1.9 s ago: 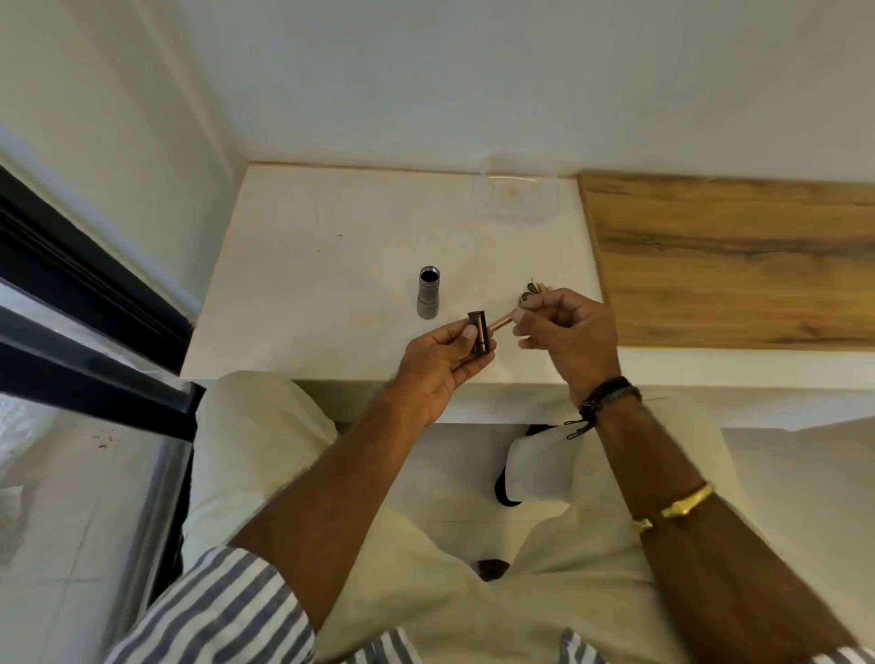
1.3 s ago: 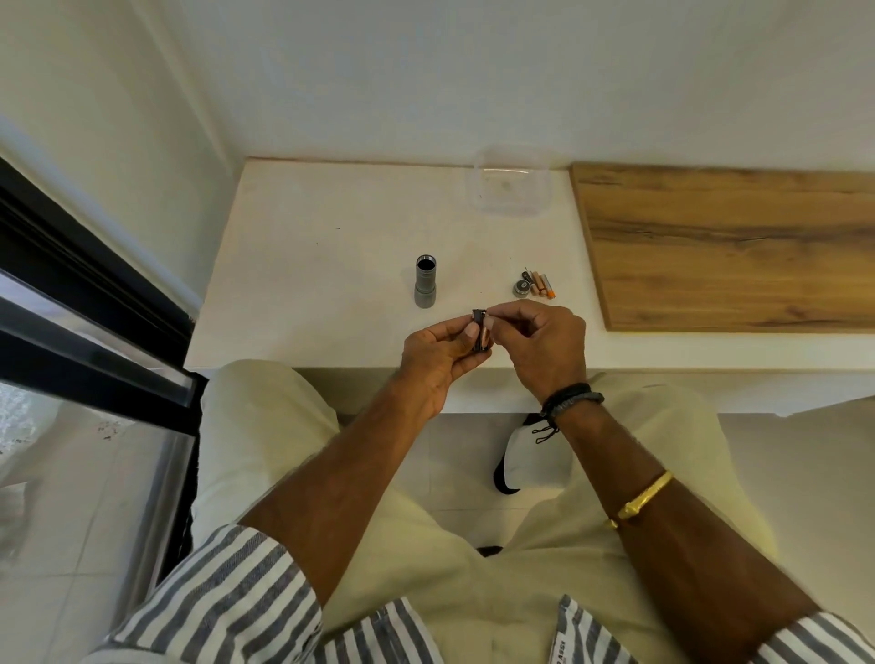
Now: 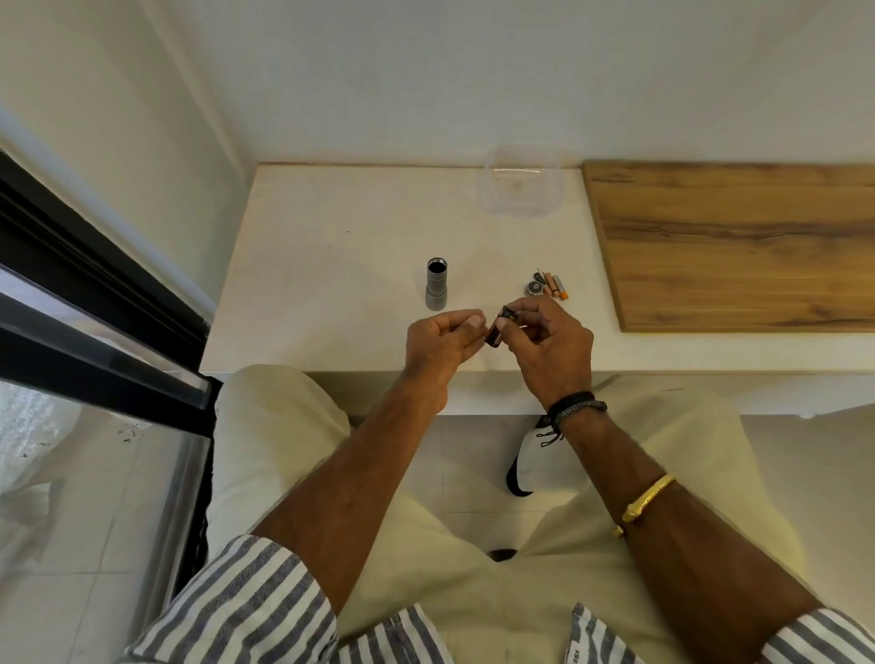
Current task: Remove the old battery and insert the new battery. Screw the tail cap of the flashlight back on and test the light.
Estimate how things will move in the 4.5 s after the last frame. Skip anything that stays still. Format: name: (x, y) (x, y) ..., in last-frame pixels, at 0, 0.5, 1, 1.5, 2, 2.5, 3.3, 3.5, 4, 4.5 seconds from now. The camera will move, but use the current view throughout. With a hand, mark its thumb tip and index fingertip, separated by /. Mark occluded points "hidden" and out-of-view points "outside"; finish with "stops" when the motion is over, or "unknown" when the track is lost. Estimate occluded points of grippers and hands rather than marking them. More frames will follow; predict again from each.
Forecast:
silver flashlight body: (436, 283) (436, 283) (450, 293) (459, 319) (472, 334) (483, 335) (480, 325) (476, 324) (474, 324) (465, 323)
black battery holder: (500, 327) (499, 319) (518, 313) (522, 306) (519, 318) (516, 316) hidden hidden hidden hidden
flashlight tail cap: (533, 289) (533, 289) (533, 289) (533, 289) (533, 289) (533, 289) (533, 289) (535, 288) (534, 293) (516, 299)
left hand: (477, 322)/(478, 316) (449, 291)/(422, 271) (459, 299)/(451, 281) (468, 327)/(463, 307) (484, 338)/(476, 315) (493, 341)/(487, 318) (487, 330)/(482, 309) (482, 329)/(479, 310) (480, 329)/(475, 308) (466, 329)/(468, 309)
right hand: (505, 316)/(514, 305) (508, 312)/(518, 306) (522, 305)/(521, 292) (525, 315)/(530, 297) (530, 307)/(540, 294) (530, 305)/(538, 304) (543, 294)/(546, 285) (537, 293)/(544, 274) (534, 299)/(535, 287) (519, 308)/(514, 280)

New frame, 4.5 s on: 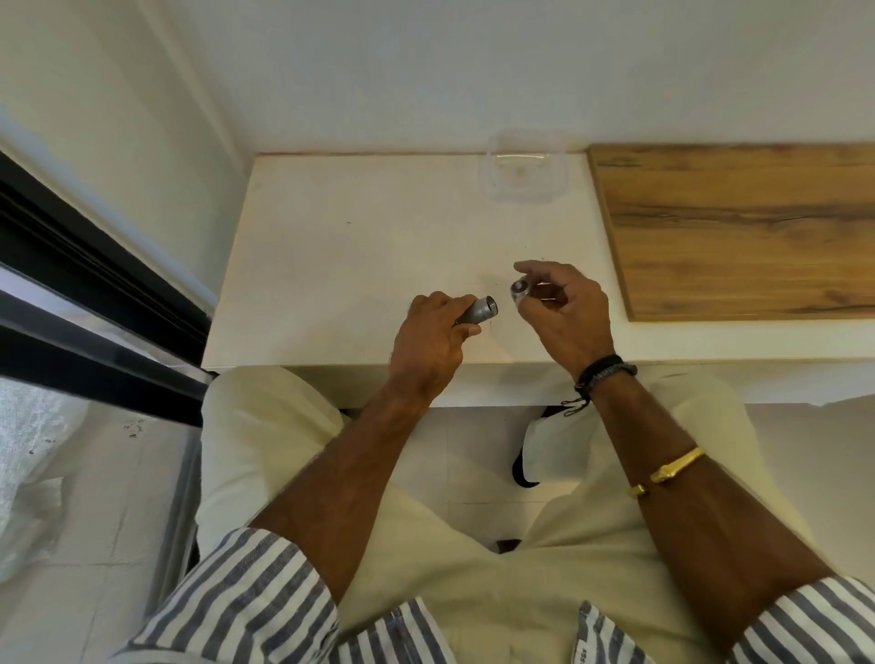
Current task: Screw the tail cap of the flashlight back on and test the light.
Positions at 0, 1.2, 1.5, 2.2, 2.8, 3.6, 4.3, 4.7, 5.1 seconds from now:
silver flashlight body: (469, 315) (478, 325) (476, 327) (475, 323) (479, 325) (484, 331) stops
flashlight tail cap: (521, 289) (509, 324) (507, 326) (506, 322) (509, 320) (514, 331) stops
left hand: (470, 320)/(472, 301) (475, 326)/(485, 310) (472, 328)/(483, 316) (474, 322)/(481, 314) (474, 328)/(484, 311) (482, 334)/(490, 317) (483, 335)/(492, 318) (476, 333)/(484, 315) (482, 335)/(492, 320)
right hand: (525, 298)/(519, 270) (511, 331)/(508, 306) (506, 332)/(505, 308) (503, 329)/(501, 305) (501, 328)/(504, 300) (514, 309)/(517, 329) (512, 310)/(516, 334) (505, 335)/(502, 310) (511, 309)/(509, 330)

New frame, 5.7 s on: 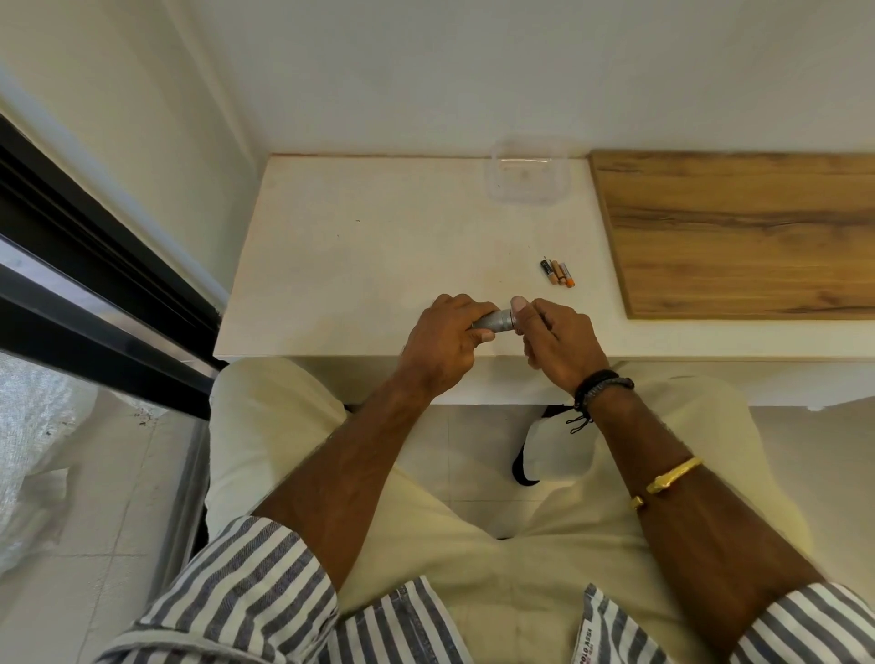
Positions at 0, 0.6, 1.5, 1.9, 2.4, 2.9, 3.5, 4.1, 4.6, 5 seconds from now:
silver flashlight body: (487, 322) (486, 322) (483, 324) (494, 312) (535, 326) (550, 315) (549, 316) (544, 319) (602, 277) (577, 294)
flashlight tail cap: (513, 320) (512, 320) (508, 321) (523, 298) (575, 306) (594, 302) (595, 303) (580, 295) (637, 300) (613, 289)
left hand: (486, 326)/(492, 311) (488, 328)/(495, 313) (484, 329)/(486, 316) (499, 320)/(491, 297) (395, 269)/(446, 281) (393, 267)/(456, 285) (402, 271)/(460, 290) (397, 269)/(455, 289) (382, 265)/(440, 281) (380, 264)/(439, 280)
right hand: (520, 298)/(518, 328) (517, 300)/(514, 329) (510, 308)/(512, 316) (506, 303)/(510, 298) (572, 299)/(549, 298) (590, 299)/(574, 295) (588, 298)/(573, 295) (551, 292)/(552, 282) (601, 280)/(613, 274) (574, 282)/(586, 273)

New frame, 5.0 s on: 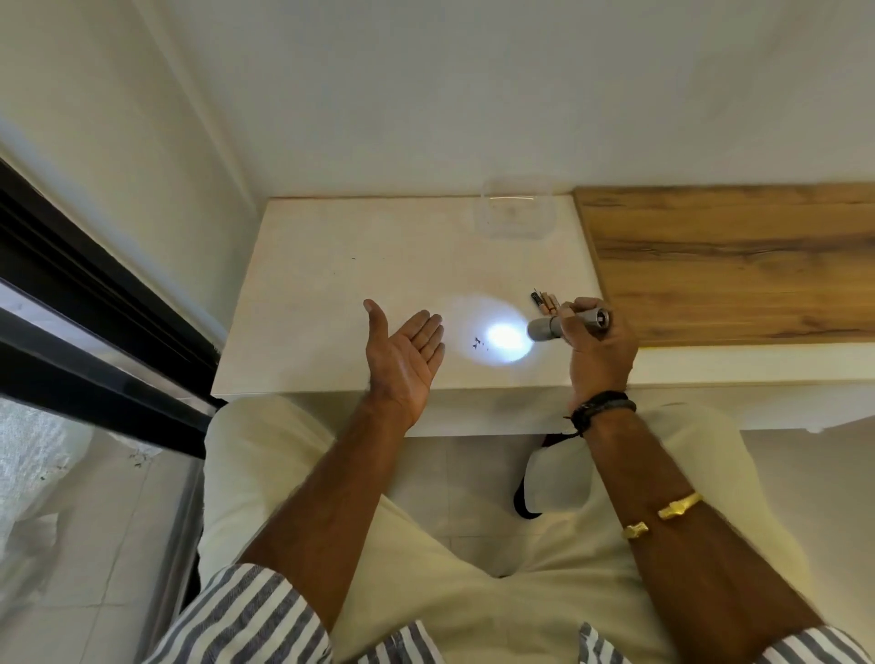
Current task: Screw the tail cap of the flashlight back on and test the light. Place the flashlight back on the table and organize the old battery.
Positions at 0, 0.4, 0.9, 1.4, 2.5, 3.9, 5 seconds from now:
silver flashlight body: (566, 324) (562, 299) (563, 331) (560, 339) (477, 307) (414, 185) (414, 178)
flashlight tail cap: (600, 319) (605, 311) (602, 322) (604, 331) (484, 289) (413, 167) (412, 153)
left hand: (375, 301)/(432, 314) (375, 302)/(432, 315) (391, 304)/(447, 322) (389, 307)/(446, 322) (479, 329)/(469, 312) (412, 200)/(414, 191) (415, 204)/(404, 192)
right hand: (562, 313)/(574, 305) (573, 296)/(579, 291) (600, 301)/(587, 305) (599, 327)/(585, 324) (474, 314)/(481, 289) (411, 194)/(417, 170) (446, 202)/(447, 189)

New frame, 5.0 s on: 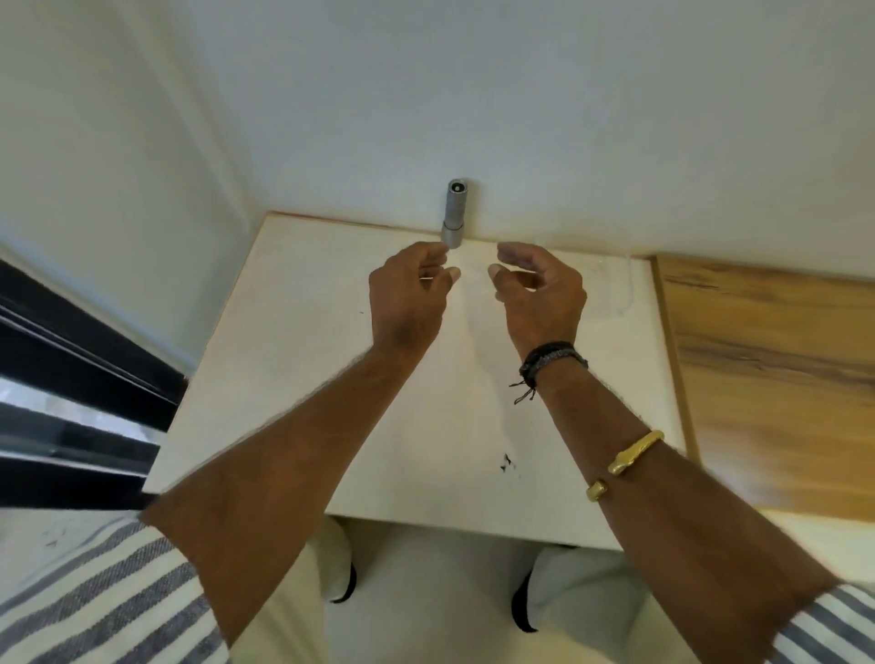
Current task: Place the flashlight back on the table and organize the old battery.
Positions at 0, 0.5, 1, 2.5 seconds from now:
bunch of old batteries: (610, 424) (610, 424) (615, 419) (580, 274)
left hand: (455, 265)/(442, 245) (558, 401)/(547, 372) (600, 416)/(609, 412) (568, 266)/(568, 258)
right hand: (497, 267)/(501, 249) (609, 394)/(611, 381) (623, 414)/(635, 411) (594, 272)/(591, 263)

